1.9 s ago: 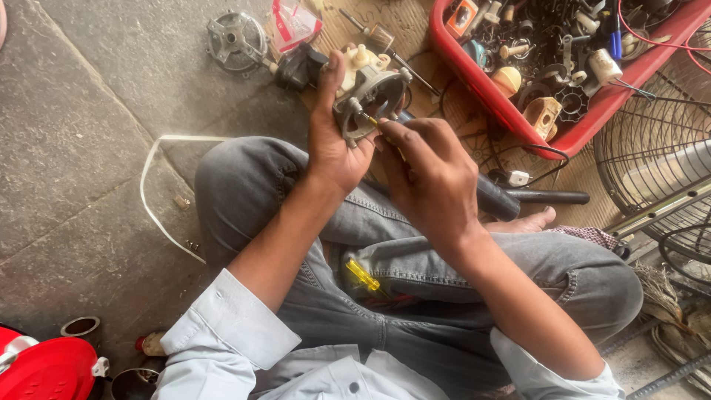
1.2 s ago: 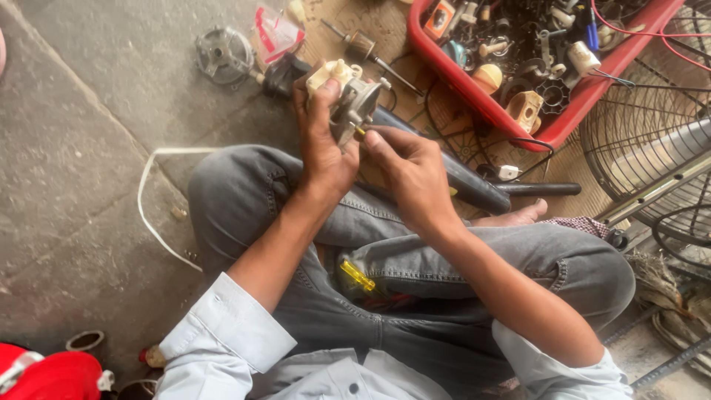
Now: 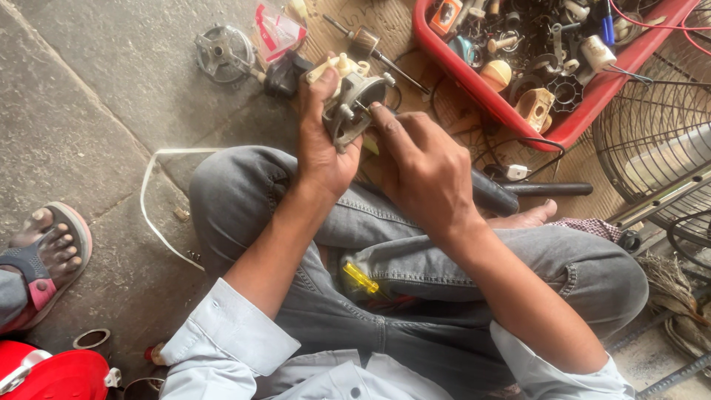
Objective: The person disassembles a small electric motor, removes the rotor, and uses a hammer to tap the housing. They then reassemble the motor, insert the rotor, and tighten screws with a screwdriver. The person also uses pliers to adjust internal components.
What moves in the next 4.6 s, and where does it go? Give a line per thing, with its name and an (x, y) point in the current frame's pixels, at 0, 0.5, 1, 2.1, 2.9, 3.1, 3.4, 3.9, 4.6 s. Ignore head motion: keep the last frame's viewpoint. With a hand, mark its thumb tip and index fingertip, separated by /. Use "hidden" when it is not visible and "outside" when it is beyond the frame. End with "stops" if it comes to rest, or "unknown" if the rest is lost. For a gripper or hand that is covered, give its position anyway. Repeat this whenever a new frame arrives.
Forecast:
metal motor end housing with cream gearbox: (350, 100) (349, 102) (324, 86) (340, 103) (346, 99) (358, 93) (294, 63) (301, 61) (288, 57)
slim yellow tester screwdriver: (368, 112) (376, 122) (397, 127) (364, 116) (378, 126) (381, 121) (373, 146) (377, 159) (383, 176)
left hand: (325, 75)/(331, 65) (330, 86)/(327, 67) (280, 53)/(310, 42) (318, 84)/(326, 47) (328, 94)/(334, 58) (334, 72)/(337, 57) (237, 52)/(275, 25) (230, 51)/(287, 20) (211, 58)/(277, 16)
right hand: (372, 149)/(376, 106) (377, 136)/(380, 111) (385, 136)/(387, 107) (378, 145)/(369, 106) (391, 130)/(375, 121) (394, 122)/(378, 116) (391, 172)/(400, 165) (382, 168)/(381, 165) (428, 102)/(436, 86)

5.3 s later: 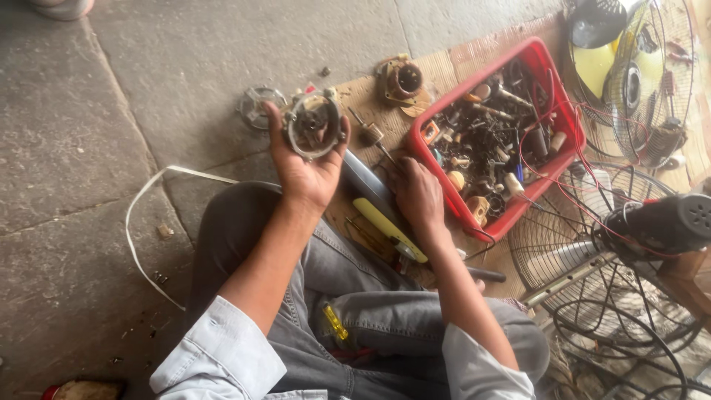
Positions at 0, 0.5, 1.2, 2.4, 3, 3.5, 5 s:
metal motor end housing with cream gearbox: (312, 124) (316, 124) (326, 114) (383, 150) (376, 155) (391, 168) (404, 171)
stator with copper windings: (402, 81) (402, 81) (418, 101) (433, 207) (437, 208) (430, 219) (442, 198)
left hand: (261, 110)/(309, 95) (266, 112)/(310, 99) (284, 99)/(316, 92) (360, 153)/(363, 117) (345, 137)/(374, 141) (365, 146)/(387, 150) (406, 199)/(385, 147)
right hand: (397, 173)/(401, 161) (391, 114)/(421, 80) (398, 122)/(427, 77) (400, 226)/(460, 183) (409, 237)/(452, 184) (413, 246)/(447, 191) (412, 220)/(461, 176)

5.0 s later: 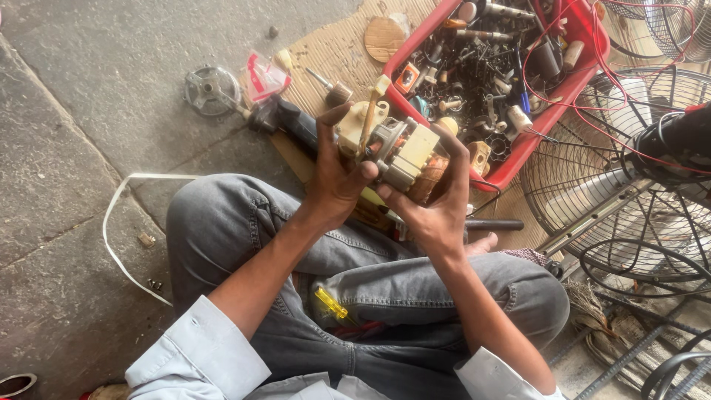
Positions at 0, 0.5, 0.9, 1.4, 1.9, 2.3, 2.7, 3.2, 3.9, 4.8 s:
metal motor end housing with cream gearbox: (370, 133) (373, 134) (376, 133) (376, 133) (372, 134) (363, 137) (417, 162) (428, 168) (382, 127) (364, 122)
stator with copper windings: (413, 158) (419, 157) (422, 153) (424, 156) (417, 154) (403, 157) (455, 173) (451, 184) (420, 154) (371, 158)
left hand: (373, 166)/(349, 108) (380, 167)/(357, 112) (381, 157)/(355, 111) (381, 166)/(355, 105) (376, 159)/(357, 112) (371, 152)/(350, 115) (409, 224)/(387, 141) (376, 189)/(378, 128) (380, 190)/(345, 97) (338, 168)/(355, 107)
right hand: (382, 190)/(435, 127) (384, 193)/(441, 128) (390, 192)/(445, 125) (395, 199)/(449, 126) (384, 188)/(443, 126) (366, 206)/(439, 116) (512, 152)/(442, 118) (509, 146)/(428, 120) (492, 160)/(439, 113) (363, 192)/(407, 130)

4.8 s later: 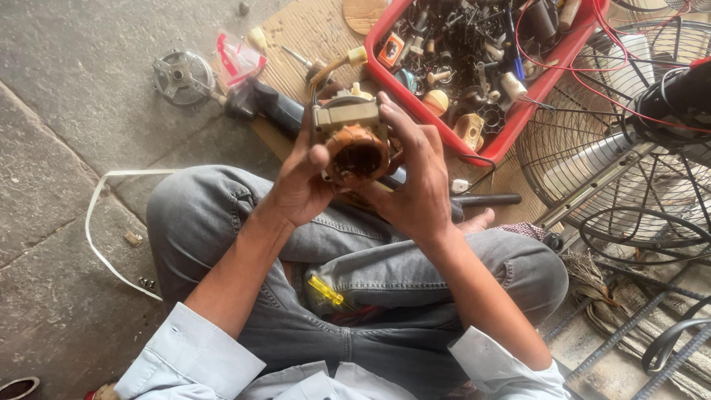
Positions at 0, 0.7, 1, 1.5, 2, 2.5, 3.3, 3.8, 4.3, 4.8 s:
metal motor end housing with cream gearbox: (342, 101) (150, 44) (155, 78) (204, 35) (211, 52) (217, 69) (154, 243) (190, 177) (209, 138) (206, 115)
stator with copper windings: (353, 139) (187, 75) (154, 68) (176, 66) (170, 68) (249, 59) (171, 241) (220, 173) (240, 134) (235, 122)
small oil bottle with red cap: (104, 393) (104, 393) (104, 393) (104, 393) (104, 393) (104, 393) (127, 379) (67, 393) (306, 59) (339, 22)
left hand: (316, 152)/(334, 85) (145, 100)/(150, 43) (101, 89)/(129, 41) (132, 92)/(180, 37) (117, 74)/(163, 43) (205, 47)/(227, 21) (142, 267)/(126, 164) (199, 158)/(188, 106) (203, 148)/(214, 109) (192, 137)/(210, 101)
right hand: (348, 176)/(388, 107) (514, 91)/(549, 65) (551, 94)/(552, 85) (315, 204)/(302, 191) (285, 368)/(267, 360) (321, 293)/(321, 279) outside outside (300, 107)/(298, 35) (342, 20)/(333, 17)

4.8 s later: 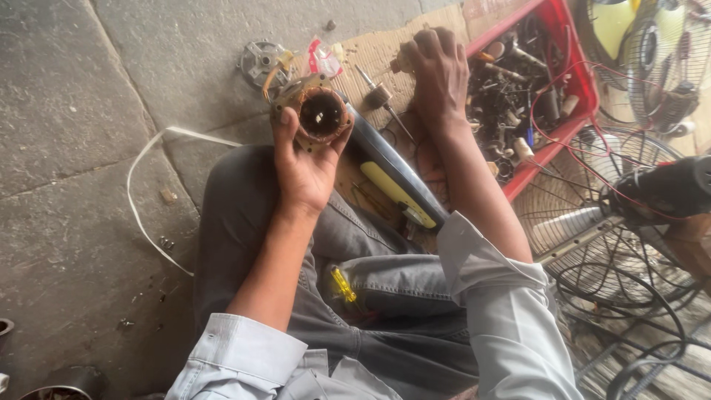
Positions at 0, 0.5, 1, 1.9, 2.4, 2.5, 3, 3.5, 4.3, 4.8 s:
metal motor end housing with cream gearbox: (295, 100) (296, 99) (295, 99) (301, 98) (301, 97) (301, 97) (317, 87) (306, 94) stops
stator with copper windings: (318, 113) (317, 112) (317, 112) (327, 117) (326, 116) (327, 115) (334, 120) (329, 111) (338, 119) (336, 113)
small oil bottle with red cap: (407, 60) (397, 60) (393, 57) (433, 113) (433, 128) (435, 111) (407, 49) stops
rotor with steel shaft: (378, 97) (378, 97) (378, 97) (378, 97) (378, 97) (378, 97) (378, 97) (378, 97) (383, 91) (456, 142)
left hand: (287, 114)/(294, 90) (284, 112)/(298, 89) (284, 112)/(301, 89) (299, 120)/(297, 87) (297, 119)/(300, 86) (298, 120)/(298, 87) (300, 129)/(334, 99) (272, 103)/(320, 83) (284, 106)/(316, 87) (284, 104)/(306, 81)
right hand: (410, 59)/(406, 55) (402, 55)/(399, 60) (402, 51)/(395, 54) (425, 116)/(439, 103) (416, 133)/(443, 120) (417, 117)/(447, 102) (404, 49)/(420, 37) (405, 59)/(431, 46) (407, 129)/(408, 134) (499, 194)/(484, 203)

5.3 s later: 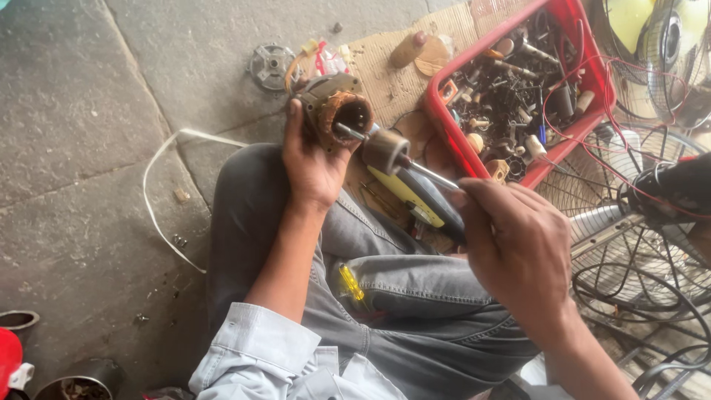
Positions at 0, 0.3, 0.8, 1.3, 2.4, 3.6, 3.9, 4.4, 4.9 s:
metal motor end housing with cream gearbox: (318, 94) (316, 94) (317, 97) (320, 95) (328, 110) (330, 108) (332, 108) (341, 110) (347, 110)
stator with copper windings: (341, 114) (338, 114) (340, 116) (346, 115) (362, 122) (365, 124) (372, 133) (377, 147) (380, 145)
rotor with steel shaft: (386, 151) (372, 134) (357, 122) (355, 122) (380, 157) (384, 162) (390, 170) (402, 196) (401, 191)
left hand: (289, 105)/(320, 83) (288, 104)/(317, 79) (293, 105)/(328, 83) (307, 113)/(304, 87) (365, 140)/(326, 98) (364, 147)/(328, 101) (378, 157)/(306, 91) (384, 171)/(298, 82) (383, 169)/(319, 85)
right hand: (464, 195)/(462, 186) (427, 176)/(434, 182) (400, 153)/(417, 173) (389, 149)/(397, 148) (406, 179)/(407, 182) (409, 190)/(400, 190) (410, 200)/(410, 177) (414, 214)/(407, 219) (425, 204)/(409, 222)

